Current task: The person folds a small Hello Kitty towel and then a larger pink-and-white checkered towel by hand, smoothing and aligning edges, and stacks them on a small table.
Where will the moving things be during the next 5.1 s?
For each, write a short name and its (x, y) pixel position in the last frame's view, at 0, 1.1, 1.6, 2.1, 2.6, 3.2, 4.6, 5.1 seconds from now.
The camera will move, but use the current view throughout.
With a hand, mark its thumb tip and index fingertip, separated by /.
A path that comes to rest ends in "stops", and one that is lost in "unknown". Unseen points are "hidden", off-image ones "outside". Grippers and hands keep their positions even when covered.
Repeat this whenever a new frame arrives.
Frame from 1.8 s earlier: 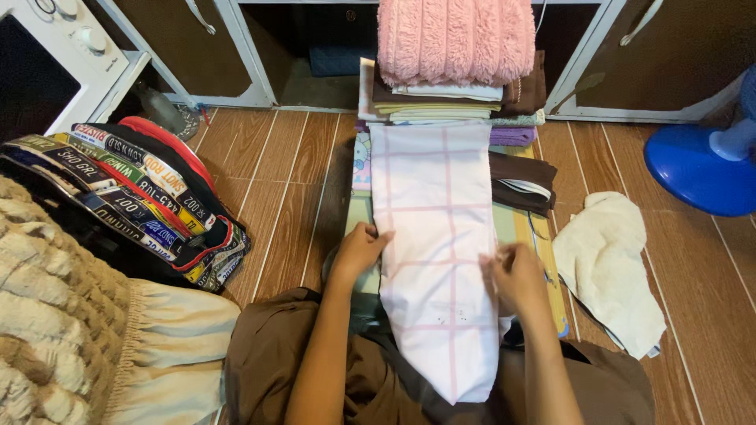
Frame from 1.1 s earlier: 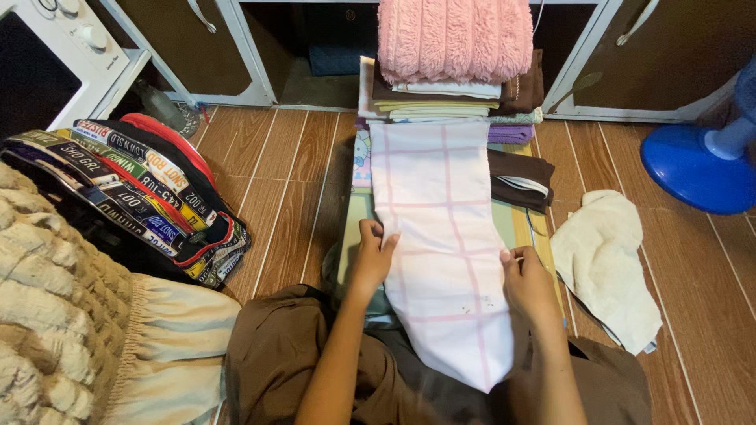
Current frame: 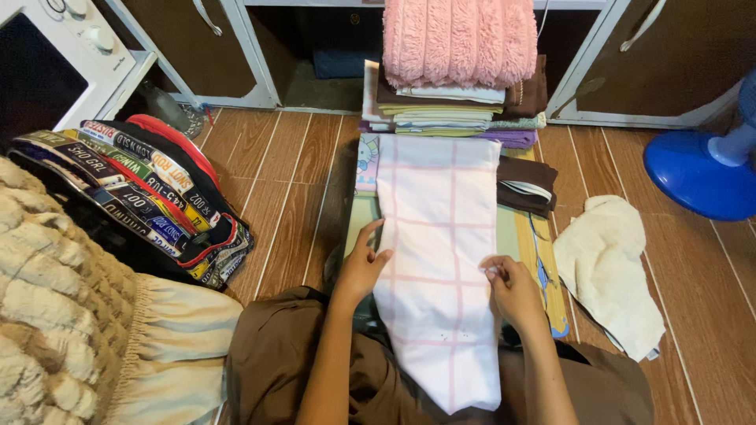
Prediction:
pink-and-white checkered towel: (439, 266) (444, 277) (444, 281) (440, 281) (442, 290) (440, 308) (437, 300) (436, 302)
left hand: (389, 255)/(378, 220) (402, 276)/(391, 272) (428, 239)/(427, 226) (436, 250)/(424, 218) (438, 271)/(425, 235) (437, 295)/(424, 260) (427, 244)/(415, 213) (412, 232)/(387, 210)
right hand: (489, 274)/(487, 266) (501, 303)/(495, 303) (470, 259)/(470, 245) (441, 258)/(449, 228) (443, 280)/(452, 247) (444, 308)/(452, 272) (453, 245)/(459, 218) (464, 238)/(485, 216)

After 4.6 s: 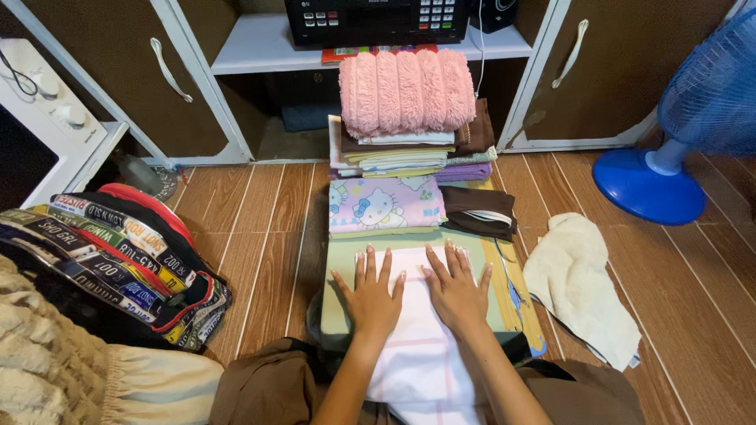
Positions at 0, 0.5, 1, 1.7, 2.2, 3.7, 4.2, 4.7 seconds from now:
pink-and-white checkered towel: (419, 331) (419, 333) (418, 335) (416, 332) (418, 333) (423, 334) (423, 334) (425, 300)
left hand: (403, 277)/(388, 248) (388, 267)/(362, 248) (406, 263)/(399, 236) (384, 270)/(374, 244) (370, 268)/(350, 245) (367, 282)/(360, 263) (369, 289)/(360, 277) (364, 238)/(363, 227)
right hand: (428, 274)/(430, 248) (437, 266)/(454, 243) (413, 270)/(409, 240) (420, 265)/(432, 240) (452, 258)/(467, 239) (480, 273)/(493, 262) (467, 280)/(471, 281) (488, 225)/(485, 224)

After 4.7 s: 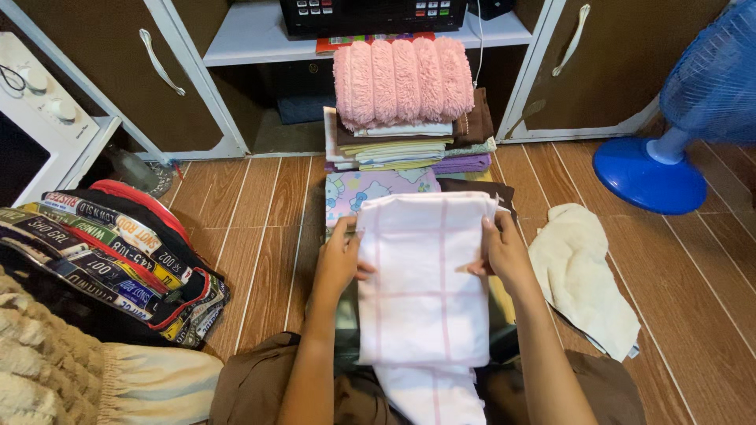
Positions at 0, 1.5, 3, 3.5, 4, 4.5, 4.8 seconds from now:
pink-and-white checkered towel: (423, 295) (423, 324) (420, 327) (414, 324) stops
left hand: (361, 233)/(360, 222) (353, 296)/(358, 288) (404, 283)/(397, 253) (405, 281)/(397, 248) (408, 278)/(397, 247) (397, 278)/(375, 248) (392, 280)/(367, 250)
right hand: (486, 219)/(484, 218) (493, 313)/(472, 299) (401, 265)/(403, 233) (400, 268)/(408, 239) (413, 270)/(423, 240) (433, 266)/(453, 240) (442, 269)/(465, 244)

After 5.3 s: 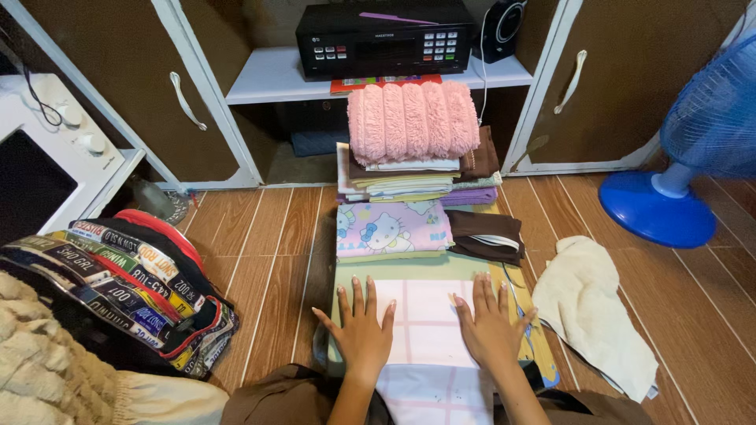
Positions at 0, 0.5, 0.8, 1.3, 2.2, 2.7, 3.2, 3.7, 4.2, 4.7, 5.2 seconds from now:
left hand: (391, 305)/(367, 278) (407, 299)/(398, 268) (418, 309)/(418, 281) (413, 312)/(408, 283) (412, 301)/(406, 272) (412, 292)/(407, 265) (412, 292)/(408, 266) (411, 295)/(409, 267) (409, 293)/(408, 267) (410, 293)/(408, 266) (407, 293)/(401, 267)
right hand: (459, 300)/(482, 276) (446, 299)/(462, 272) (423, 306)/(425, 280) (430, 309)/(433, 281) (430, 299)/(447, 267) (435, 289)/(453, 262) (477, 290)/(482, 259) (418, 296)/(422, 268) (417, 306)/(421, 274) (424, 304)/(433, 271) (443, 302)/(454, 272)

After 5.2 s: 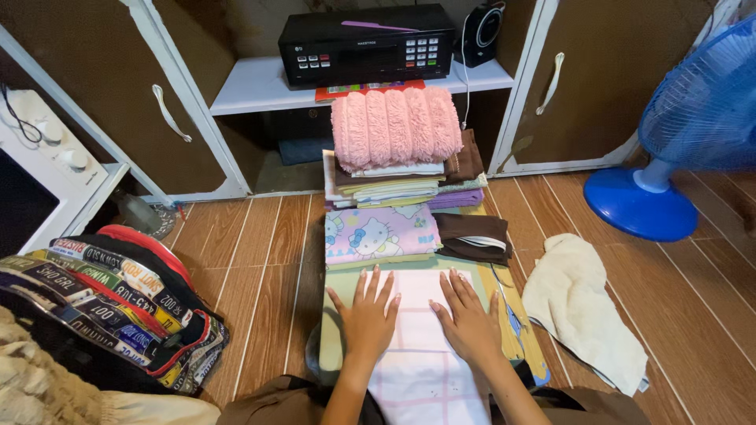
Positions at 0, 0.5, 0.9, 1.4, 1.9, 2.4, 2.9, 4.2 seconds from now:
left hand: (398, 298)/(391, 273) (436, 298)/(421, 270) (433, 302)/(427, 276) (423, 301)/(418, 274) (400, 295)/(391, 270) (375, 300)/(363, 279) (374, 302)/(365, 272) (366, 307)/(363, 292)
right hand: (434, 306)/(445, 275) (438, 306)/(445, 276) (444, 306)/(447, 277) (442, 306)/(446, 277) (444, 306)/(448, 277) (459, 300)/(480, 280) (464, 295)/(494, 272) (484, 313)/(473, 312)

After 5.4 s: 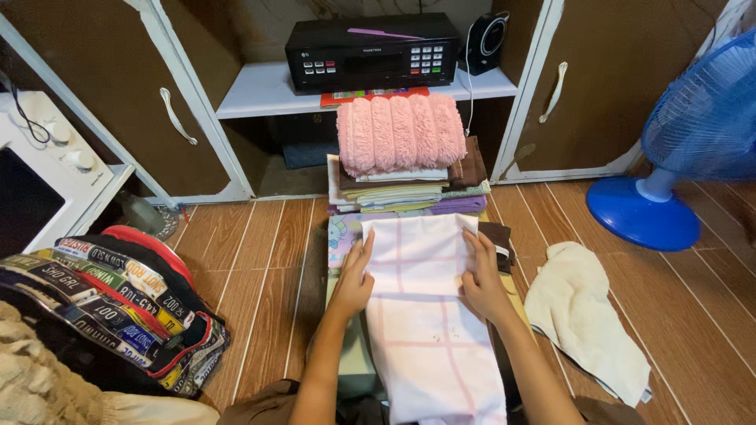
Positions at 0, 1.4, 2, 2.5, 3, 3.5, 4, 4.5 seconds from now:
left hand: (365, 275)/(371, 234) (383, 321)/(365, 292) (379, 324)/(374, 299) (403, 289)/(407, 270) (416, 313)/(421, 286) (413, 314)/(421, 286) (413, 379)/(396, 357) (381, 378)/(391, 354)
right hand: (470, 274)/(464, 234) (464, 271)/(478, 244) (465, 274)/(477, 248) (456, 293)/(456, 268) (430, 318)/(424, 287) (419, 392)/(391, 353) (424, 352)/(413, 329) (440, 366)/(419, 328)

